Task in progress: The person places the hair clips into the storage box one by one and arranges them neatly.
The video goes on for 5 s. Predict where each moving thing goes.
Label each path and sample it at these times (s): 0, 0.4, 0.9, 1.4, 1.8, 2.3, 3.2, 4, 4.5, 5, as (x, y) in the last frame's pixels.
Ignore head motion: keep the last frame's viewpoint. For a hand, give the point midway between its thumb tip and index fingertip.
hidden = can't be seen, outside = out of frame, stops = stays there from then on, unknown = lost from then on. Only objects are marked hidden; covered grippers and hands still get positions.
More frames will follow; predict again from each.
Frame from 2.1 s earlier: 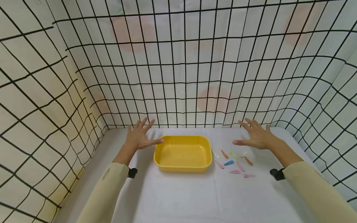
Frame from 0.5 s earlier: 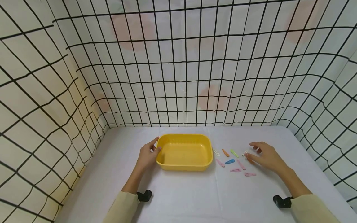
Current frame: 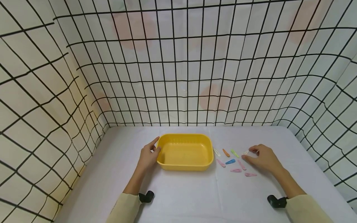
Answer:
white hair clip: (245, 153) (245, 152) (246, 152) (246, 152) (243, 148) (232, 143) (200, 142) (174, 149) (168, 151) (166, 152)
right hand: (248, 154) (246, 153) (247, 154) (247, 153) (245, 148) (234, 144) (202, 143) (176, 149) (170, 152) (168, 153)

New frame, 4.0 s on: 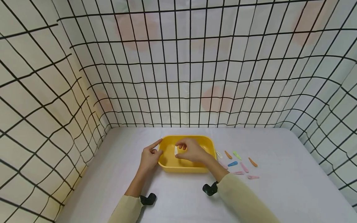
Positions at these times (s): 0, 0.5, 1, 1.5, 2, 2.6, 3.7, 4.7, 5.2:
white hair clip: (176, 151) (170, 152) (168, 154) (166, 155) stops
right hand: (178, 151) (171, 153) (170, 154) (168, 156) (168, 157) (171, 155) (209, 144) (249, 151) (254, 157)

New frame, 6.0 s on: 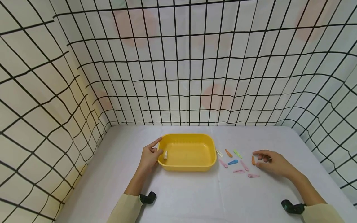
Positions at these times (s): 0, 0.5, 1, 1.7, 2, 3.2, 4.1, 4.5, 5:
orange hair clip: (253, 160) (254, 161) (253, 161) (251, 158) (247, 153) (212, 143) (188, 147) (182, 150) (177, 152)
right hand: (256, 158) (255, 159) (254, 160) (252, 156) (249, 151) (213, 143) (190, 147) (183, 150) (178, 152)

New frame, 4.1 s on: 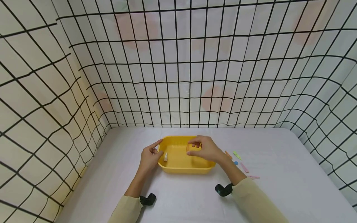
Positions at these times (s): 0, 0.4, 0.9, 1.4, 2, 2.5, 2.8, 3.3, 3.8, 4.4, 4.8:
orange hair clip: (188, 148) (182, 151) (177, 154) (171, 156) stops
right hand: (190, 149) (183, 152) (178, 154) (173, 155) (171, 158) (172, 157) (172, 157) (178, 154) (193, 149) (217, 147) (235, 149)

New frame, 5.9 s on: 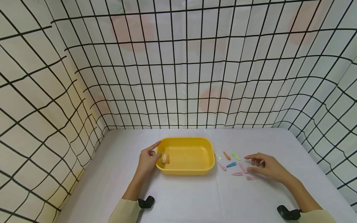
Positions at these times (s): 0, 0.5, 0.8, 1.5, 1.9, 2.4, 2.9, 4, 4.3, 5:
pink hair clip: (243, 168) (243, 168) (243, 168) (243, 168) (244, 167) (244, 168) (244, 164) (220, 149) (211, 148) (194, 148)
right hand: (248, 163) (246, 166) (244, 167) (243, 168) (245, 167) (246, 168) (245, 163) (222, 150) (212, 149) (196, 149)

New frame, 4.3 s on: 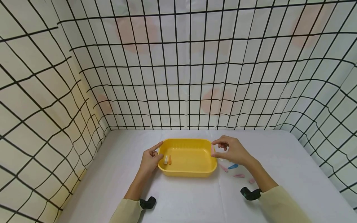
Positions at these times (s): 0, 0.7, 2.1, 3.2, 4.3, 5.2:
pink hair clip: (213, 149) (196, 149) (175, 158) stops
right hand: (214, 150) (198, 150) (177, 158) (175, 160) (180, 158) (205, 152)

